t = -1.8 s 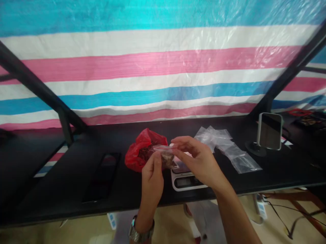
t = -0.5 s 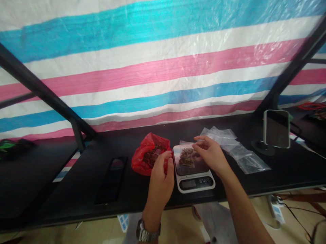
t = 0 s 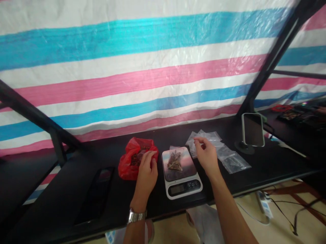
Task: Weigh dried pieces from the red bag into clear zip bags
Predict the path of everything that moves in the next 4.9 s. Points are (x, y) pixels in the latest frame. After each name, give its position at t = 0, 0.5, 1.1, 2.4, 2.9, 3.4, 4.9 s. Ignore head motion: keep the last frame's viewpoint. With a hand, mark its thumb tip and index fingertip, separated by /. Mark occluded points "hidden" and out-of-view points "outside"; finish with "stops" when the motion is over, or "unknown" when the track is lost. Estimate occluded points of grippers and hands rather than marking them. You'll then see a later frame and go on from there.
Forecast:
clear zip bag of dried pieces: (175, 159) (175, 159) (175, 159) (141, 161) (141, 162) (139, 163) (166, 155)
left hand: (153, 157)/(158, 151) (150, 156)/(156, 157) (146, 162)/(153, 164) (132, 156)/(141, 156) (133, 160)/(141, 158) (131, 161)/(139, 162) (124, 157)/(134, 151)
right hand: (196, 139)/(194, 139) (208, 135)/(206, 135) (184, 146)/(181, 143) (131, 148)/(132, 145) (133, 151)/(131, 151) (134, 153)/(133, 152) (166, 145)/(169, 147)

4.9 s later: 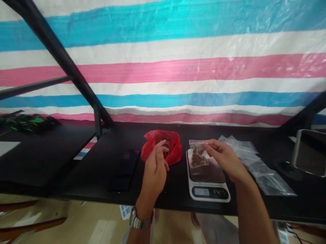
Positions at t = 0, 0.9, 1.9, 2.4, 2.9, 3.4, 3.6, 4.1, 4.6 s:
clear zip bag of dried pieces: (199, 155) (206, 162) (206, 159) (194, 155) (190, 155) (188, 158) (187, 157) stops
left hand: (160, 146)/(166, 142) (169, 149)/(175, 153) (169, 150)/(175, 151) (189, 150)/(185, 147) (184, 150)/(180, 146) (184, 152)/(184, 152) (183, 152)/(184, 151) (183, 152)/(185, 154) (181, 154)/(183, 157)
right hand: (201, 144)/(201, 147) (221, 143)/(217, 143) (211, 145)/(210, 149) (198, 145)/(200, 141) (195, 148)/(197, 140) (191, 149)/(191, 140) (189, 150)/(189, 138) (186, 151)/(185, 136) (186, 153)/(183, 139)

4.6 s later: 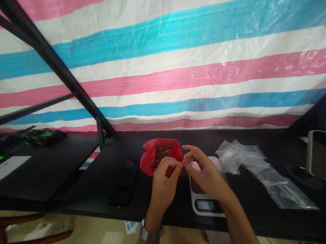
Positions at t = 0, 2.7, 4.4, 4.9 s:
clear zip bag of dried pieces: (183, 168) (200, 143) stops
clear zip bag: hidden hidden (226, 160) (233, 165)
right hand: (185, 163)/(181, 148) outside (229, 163)/(227, 162) (245, 163)/(241, 165)

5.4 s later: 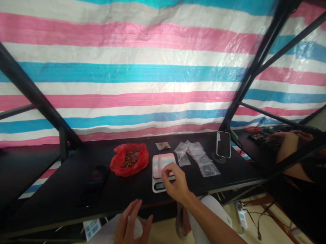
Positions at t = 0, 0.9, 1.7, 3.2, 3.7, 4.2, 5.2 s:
clear zip bag: (164, 165) (155, 176) (149, 179) (130, 179) (132, 180) (125, 183) (123, 176)
left hand: (151, 211)/(142, 196) (159, 184)/(154, 167) (151, 182)/(149, 170) (134, 179)/(135, 173) (137, 180)/(137, 173) (130, 183)/(131, 174) (128, 179)/(128, 165)
right hand: (164, 173)/(164, 177) (158, 174)/(160, 167) (153, 173)/(153, 170) (136, 162)/(133, 160) (133, 166)/(130, 165) (132, 159)/(131, 158) (129, 156)/(128, 157)

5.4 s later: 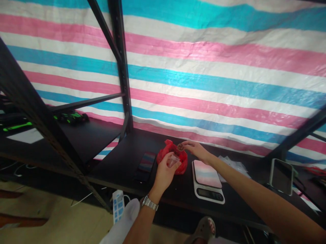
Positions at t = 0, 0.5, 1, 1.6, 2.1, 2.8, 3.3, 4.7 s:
clear zip bag: (173, 161) (173, 157) (176, 153) (175, 150) (165, 153) (164, 166) (171, 166) (165, 164)
left hand: (179, 162)/(175, 153) (179, 156)/(174, 149) (181, 156)/(175, 146) (181, 154)/(173, 144) (172, 151)/(165, 144) (172, 160)/(169, 156) (175, 157)/(173, 154) (171, 165)/(169, 156)
right hand: (182, 146)/(179, 146) (179, 150)/(178, 149) (181, 153)/(176, 149) (181, 149)/(176, 143) (179, 154)/(177, 149) (170, 160)/(170, 158) (176, 155)/(174, 156) (180, 155)/(177, 153)

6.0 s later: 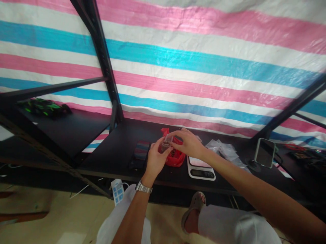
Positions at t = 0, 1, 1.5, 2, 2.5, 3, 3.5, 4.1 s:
clear zip bag: (166, 144) (168, 144) (177, 144) (182, 145) (200, 149) (199, 153) stops
left hand: (171, 147)/(165, 137) (172, 145)/(166, 136) (179, 147)/(175, 134) (178, 141)/(178, 139) (172, 139)/(174, 139) (171, 142)/(174, 143) (168, 142)/(171, 142) (174, 144)/(177, 146)
right hand: (171, 143)/(166, 139) (175, 140)/(172, 141) (180, 143)/(179, 140) (188, 140)/(187, 137) (204, 142)/(204, 141) (217, 147)/(216, 146) (239, 185)/(238, 185) (219, 157)/(214, 156)

